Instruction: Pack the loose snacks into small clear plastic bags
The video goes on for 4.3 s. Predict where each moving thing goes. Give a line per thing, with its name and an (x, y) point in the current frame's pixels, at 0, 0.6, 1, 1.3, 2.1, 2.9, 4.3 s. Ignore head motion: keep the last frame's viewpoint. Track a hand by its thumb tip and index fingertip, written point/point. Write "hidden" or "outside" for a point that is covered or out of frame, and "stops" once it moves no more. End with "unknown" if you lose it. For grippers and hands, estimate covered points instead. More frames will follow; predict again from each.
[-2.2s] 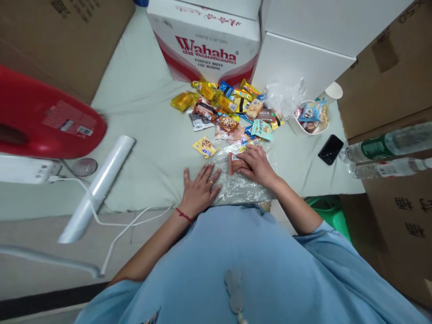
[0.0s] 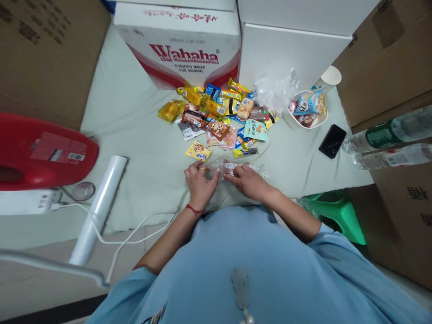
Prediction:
reddish-brown snack packet: (232, 169) (237, 169) (226, 172) (218, 178) (330, 107) hidden hidden
clear plastic wrap sheet: (233, 170) (243, 170) (226, 172) (217, 178) (331, 107) hidden hidden
left hand: (213, 168)/(208, 168) (234, 183)/(244, 175) (232, 185)/(239, 183) (207, 196)/(217, 191) (204, 190)/(207, 189) stops
right hand: (232, 181)/(224, 177) (263, 175)/(262, 171) (227, 164)/(225, 167) (218, 180)/(218, 177) (336, 103)/(329, 102) (312, 111)/(315, 107) unknown

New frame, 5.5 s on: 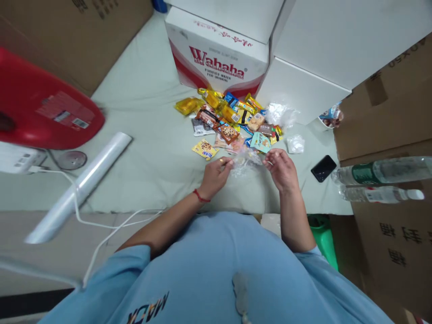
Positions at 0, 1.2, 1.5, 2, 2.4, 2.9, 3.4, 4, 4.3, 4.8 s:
clear plastic wrap sheet: (247, 160) (226, 171) (237, 171) (243, 175) (229, 184) (234, 189) (240, 191) (242, 190) (237, 188) (235, 190)
left hand: (234, 162)/(235, 166) (215, 167)/(209, 169) (208, 162)/(205, 163) (210, 198)/(215, 200) (194, 202)/(209, 188) (212, 173)/(212, 176) (222, 183)/(223, 183) (210, 174)/(211, 170) (218, 183)/(223, 170) (218, 184)/(224, 171)
right hand: (274, 155)/(271, 154) (250, 165)/(250, 165) (267, 166)/(268, 165) (272, 162)/(272, 162) (262, 156)/(261, 155) (258, 159)/(258, 160) (261, 163)/(261, 164) (270, 175)/(269, 165) (267, 208)/(260, 200) (225, 139)/(228, 129)

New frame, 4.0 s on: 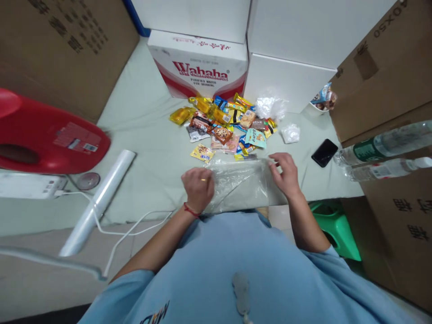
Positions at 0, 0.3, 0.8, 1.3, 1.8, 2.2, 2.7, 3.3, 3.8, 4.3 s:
clear plastic wrap sheet: (241, 184) (238, 184) (236, 186) (236, 186) (236, 186) (236, 186) (233, 188) (232, 173) (233, 174) (232, 171)
brown packet with nut picture: (222, 134) (222, 134) (219, 132) (206, 118) (198, 124) (231, 172) hidden hidden hidden hidden
dark brown and orange snack packet: (201, 123) (201, 123) (201, 123) (201, 123) (199, 127) (231, 174) (233, 177) stops
left hand: (209, 175)/(210, 170) (219, 182)/(223, 170) (220, 183)/(223, 170) (220, 184)/(223, 171) (220, 184)/(222, 171) (218, 182)/(218, 167) (196, 202)/(212, 185) (207, 175)/(209, 180) (205, 172)/(202, 168) (213, 169)/(200, 157)
right hand: (267, 166)/(265, 157) (269, 199)/(262, 192) (219, 139)/(221, 130) (202, 115)/(201, 117) (198, 125)/(199, 115) (233, 177)/(227, 164) (251, 210)/(246, 198) (254, 170)/(251, 174) (236, 156)/(222, 152) (221, 147)/(224, 149)

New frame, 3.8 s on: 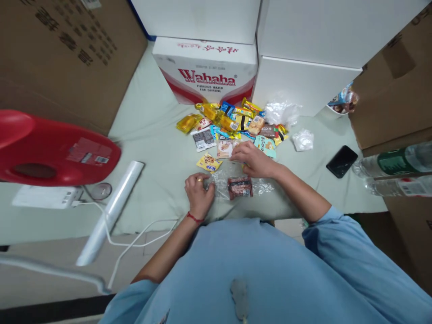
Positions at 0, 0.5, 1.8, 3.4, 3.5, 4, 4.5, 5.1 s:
clear plastic wrap sheet: (240, 184) (239, 182) (240, 185) hidden (305, 120) stops
dark brown and orange snack packet: (240, 187) (240, 187) (238, 185) hidden (305, 120) stops
clear plastic wrap sheet: (302, 140) (302, 140) (302, 140) (302, 140) (302, 140) (259, 167) (229, 193) (225, 193)
left hand: (211, 182)/(208, 177) (219, 180)/(206, 167) (236, 195)/(244, 189) (204, 201)/(207, 198) (205, 200)/(208, 198) (231, 187)/(232, 186) (233, 192)/(229, 186) (220, 176)/(222, 183)
right hand: (244, 168)/(228, 163) (228, 158)/(231, 158) (249, 179)/(250, 183) unknown

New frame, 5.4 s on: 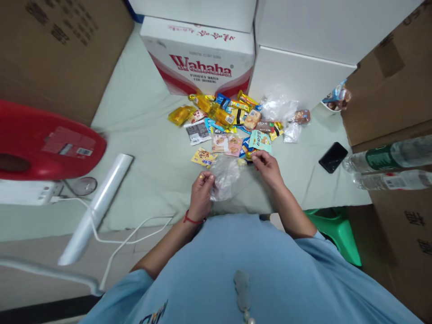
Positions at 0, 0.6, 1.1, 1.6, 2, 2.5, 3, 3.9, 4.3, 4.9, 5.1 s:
clear plastic wrap sheet: (225, 176) (222, 180) (228, 180) (228, 185) (230, 190) (225, 193) (235, 189) (231, 192) (241, 192) (248, 191) (248, 194)
left hand: (216, 175)/(214, 179) (206, 174)/(200, 176) (221, 180)/(215, 178) (215, 181)/(211, 176) (198, 171)/(210, 178) (191, 182)/(199, 179) (215, 193)/(219, 180) (203, 185)/(194, 170) (219, 197)/(226, 193) (234, 181)/(235, 167) (230, 179)/(231, 165)
right hand: (249, 158)/(247, 159) (237, 171)/(238, 172) (241, 185)/(237, 183) (244, 173)/(242, 170) (256, 200)/(255, 197) (243, 178)/(243, 179) (254, 178)/(252, 176) (260, 184)/(260, 177) (266, 201)/(261, 198) (259, 209)/(251, 201) (252, 230)/(243, 225)

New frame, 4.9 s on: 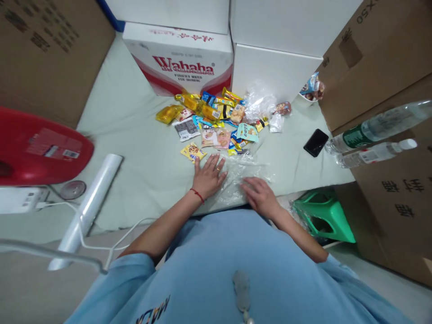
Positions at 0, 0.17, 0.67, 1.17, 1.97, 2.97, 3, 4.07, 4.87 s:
pale pink snack packet: (209, 138) (209, 138) (209, 138) (209, 138) (205, 139) (229, 180) (229, 181) (230, 177) (230, 177)
left hand: (225, 172)/(225, 159) (221, 171)/(221, 158) (226, 179)/(228, 169) (220, 184)/(221, 169) (221, 184)/(221, 169) (219, 183)/(219, 168) (218, 183)/(219, 168) (215, 186)/(215, 170) (216, 186)/(217, 171)
right hand: (251, 194)/(243, 188) (246, 214)/(237, 211) (256, 146)/(259, 146) (268, 135)/(266, 134) (206, 137)/(214, 135) (235, 186)/(229, 173) (236, 184)/(229, 173) (236, 128)/(234, 129) (244, 126)/(244, 128)

